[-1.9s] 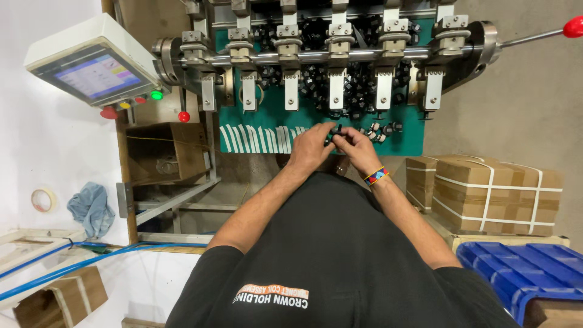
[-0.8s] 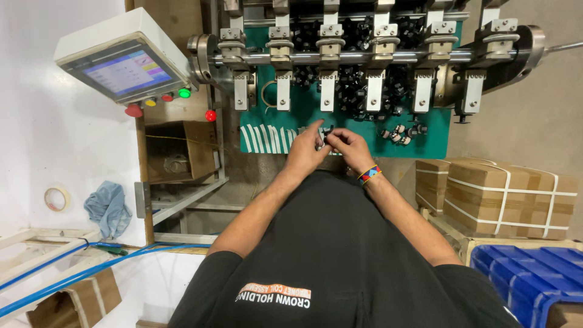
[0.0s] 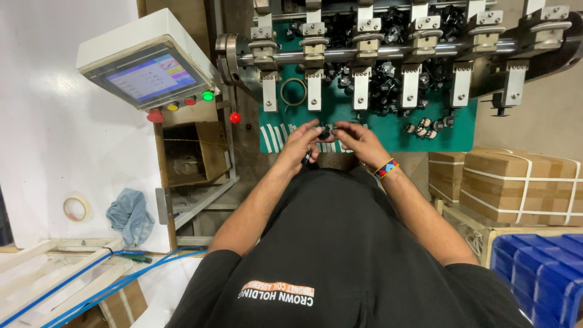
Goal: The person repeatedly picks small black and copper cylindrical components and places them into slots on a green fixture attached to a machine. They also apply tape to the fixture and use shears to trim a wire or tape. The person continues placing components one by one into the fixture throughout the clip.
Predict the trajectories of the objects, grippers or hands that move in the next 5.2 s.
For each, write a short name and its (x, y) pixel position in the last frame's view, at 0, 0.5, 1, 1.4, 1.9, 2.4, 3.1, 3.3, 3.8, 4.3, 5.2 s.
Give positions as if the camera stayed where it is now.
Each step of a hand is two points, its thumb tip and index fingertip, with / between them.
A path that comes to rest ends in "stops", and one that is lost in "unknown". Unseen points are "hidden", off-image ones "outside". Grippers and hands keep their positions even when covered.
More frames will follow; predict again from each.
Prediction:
black plastic bobbin: (325, 134) (315, 116) stops
black plastic bobbin: (307, 157) (302, 159) (288, 137) (280, 132) (276, 120) (274, 118) (268, 119) stops
bunch of taped coils: (427, 128) (427, 128) (427, 128) (427, 128) (427, 128) (427, 128) (427, 128) (423, 128) (431, 123) (438, 122) (432, 122)
left hand: (318, 128)/(319, 121) (303, 151)/(309, 149) (282, 130)/(291, 126) (270, 128)/(283, 131) (265, 156)/(268, 160) (267, 174)/(266, 183) (277, 174)/(277, 179) (285, 171)/(285, 179) (308, 186)/(303, 193) (317, 181)/(309, 189) (317, 178)/(310, 185)
right hand: (341, 133)/(336, 126) (320, 122)/(319, 121) (313, 125)/(310, 120) (290, 135)/(288, 132) (284, 120)/(282, 121) (281, 122)/(279, 123) (425, 117)/(456, 111) (404, 125)/(437, 110) (419, 126)/(435, 108) (424, 126)/(433, 108) (421, 125)/(429, 113)

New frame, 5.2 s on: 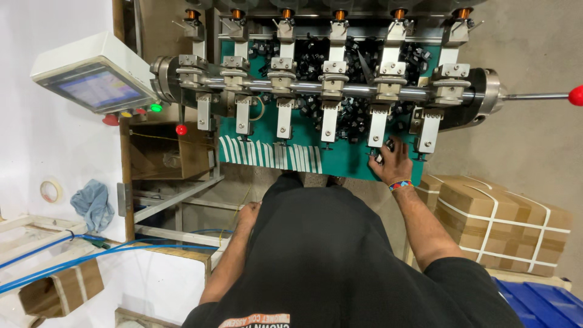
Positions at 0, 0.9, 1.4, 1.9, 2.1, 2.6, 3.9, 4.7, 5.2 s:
bunch of taped coils: (383, 153) (294, 177) (238, 211) (144, 299) (148, 293) (148, 298) stops
nearly empty tape roll: (251, 108) (251, 108) (251, 108) (251, 108) (251, 108) (251, 108) (354, 206) (349, 194) (344, 203)
strip of masking tape: hidden hidden hidden hidden hidden hidden (352, 179) (351, 167) (351, 167)
left hand: (266, 193)/(263, 198) (274, 160)/(304, 156) (214, 205)/(222, 193) (139, 292)/(123, 297) (145, 282)/(130, 288) (139, 274)/(129, 279) (356, 163)/(353, 161) (351, 173)/(351, 157) (346, 152)/(347, 154)
right hand: (371, 155)/(379, 144) (286, 192)/(283, 175) (224, 228)/(201, 203) (275, 195)/(266, 185) (290, 196)/(291, 182) (258, 138)/(255, 122) (356, 188)/(347, 198) (340, 186)/(341, 190) (347, 189)/(336, 199)

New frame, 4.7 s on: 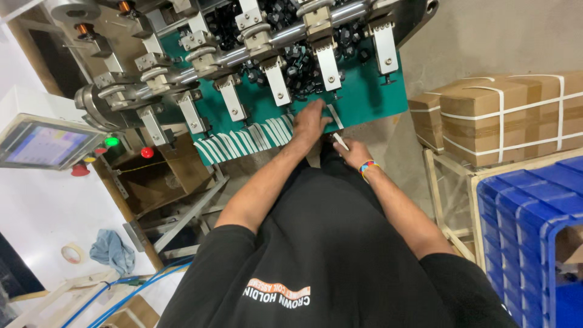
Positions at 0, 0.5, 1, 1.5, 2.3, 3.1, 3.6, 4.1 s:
nearly empty tape roll: (342, 143) (341, 154) (347, 157) (325, 136) (191, 204) hidden hidden hidden
left hand: (334, 120)/(327, 103) (321, 101)/(322, 102) (334, 112)/(325, 107) (320, 133)/(321, 141) (172, 202)/(183, 207) outside unknown
right hand: (329, 138)/(332, 141) (337, 138)/(331, 153) (341, 143)/(337, 155) (319, 153)/(323, 148) (297, 156)/(294, 145) (279, 148)/(283, 139) (270, 151)/(275, 144) (275, 154)/(280, 148)

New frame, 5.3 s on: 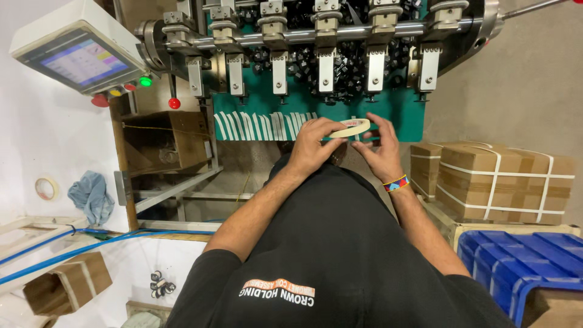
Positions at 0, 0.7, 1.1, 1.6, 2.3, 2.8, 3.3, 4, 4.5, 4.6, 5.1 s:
cream masking tape roll: (350, 128) (338, 137) (335, 139) (331, 142) (333, 144) (327, 145) (331, 142) (326, 149) (328, 143) (325, 143) (308, 130)
left hand: (343, 140)/(343, 129) (337, 147)/(334, 134) (333, 150)/(330, 137) (330, 154)/(327, 140) (329, 158)/(326, 143) (327, 158)/(324, 143) (323, 158)/(321, 146) (328, 162)/(325, 149) (321, 161)/(322, 148) (321, 157)/(318, 146) (322, 145)/(317, 135)
right hand: (357, 143)/(365, 120) (351, 135)/(354, 123) (347, 141)/(351, 127) (346, 142)/(348, 131) (346, 141)/(349, 130) (341, 143)/(343, 132) (343, 140)/(347, 131) (338, 146)/(339, 135) (343, 141)/(345, 131) (341, 141)/(345, 127) (322, 144)/(337, 145)

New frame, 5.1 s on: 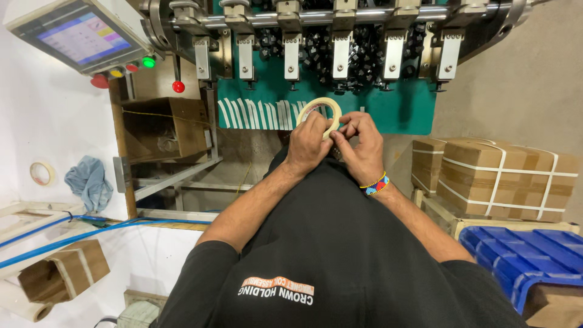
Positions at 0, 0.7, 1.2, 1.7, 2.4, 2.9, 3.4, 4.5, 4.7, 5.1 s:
cream masking tape roll: (320, 118) (319, 115) (318, 114) (321, 114) (346, 128) (352, 148) (359, 151) (349, 155) (353, 153) (347, 143)
strip of masking tape: hidden hidden hidden hidden hidden hidden hidden hidden (352, 132) (351, 117)
left hand: (333, 134)/(330, 123) (331, 130)/(328, 119) (329, 130)/(327, 119) (336, 128)/(331, 118) (349, 115)/(347, 112) (353, 142)/(348, 132) (359, 114)/(358, 112) (349, 150)/(343, 140) (352, 116)/(352, 108) (350, 120)/(348, 102)
right hand: (335, 132)/(350, 134) (333, 128)/(348, 134) (333, 130)/(349, 134) (344, 121)/(346, 114) (341, 136)/(345, 123) (348, 154)/(352, 144) (361, 140)/(351, 151) (340, 151)/(343, 151) (353, 139)/(343, 148) (339, 135)/(340, 145)

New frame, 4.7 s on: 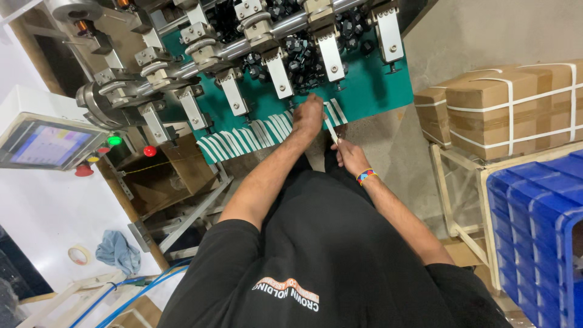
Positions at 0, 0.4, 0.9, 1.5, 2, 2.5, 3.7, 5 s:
cream masking tape roll: (339, 148) (330, 139) (334, 151) (331, 150) (328, 148) (332, 147) (324, 151) (214, 94)
strip of masking tape: (330, 128) (324, 113) stops
strip of masking tape: hidden hidden (325, 131) (318, 116) stops
strip of masking tape: hidden hidden hidden hidden (319, 129) (313, 118) stops
left hand: (325, 110)/(322, 103) (324, 116)/(315, 100) (319, 113)/(317, 111) (319, 133)/(311, 114) (310, 104)/(310, 104) (311, 120)/(302, 105) (303, 101)/(292, 89) (258, 184)/(254, 180)
right hand: (333, 134)/(328, 145) (318, 134)/(324, 143) (328, 138)/(322, 147) (315, 150)/(321, 149) (322, 133)/(315, 143) (315, 126)/(319, 146) (311, 136)/(316, 152) (329, 117)/(328, 109)

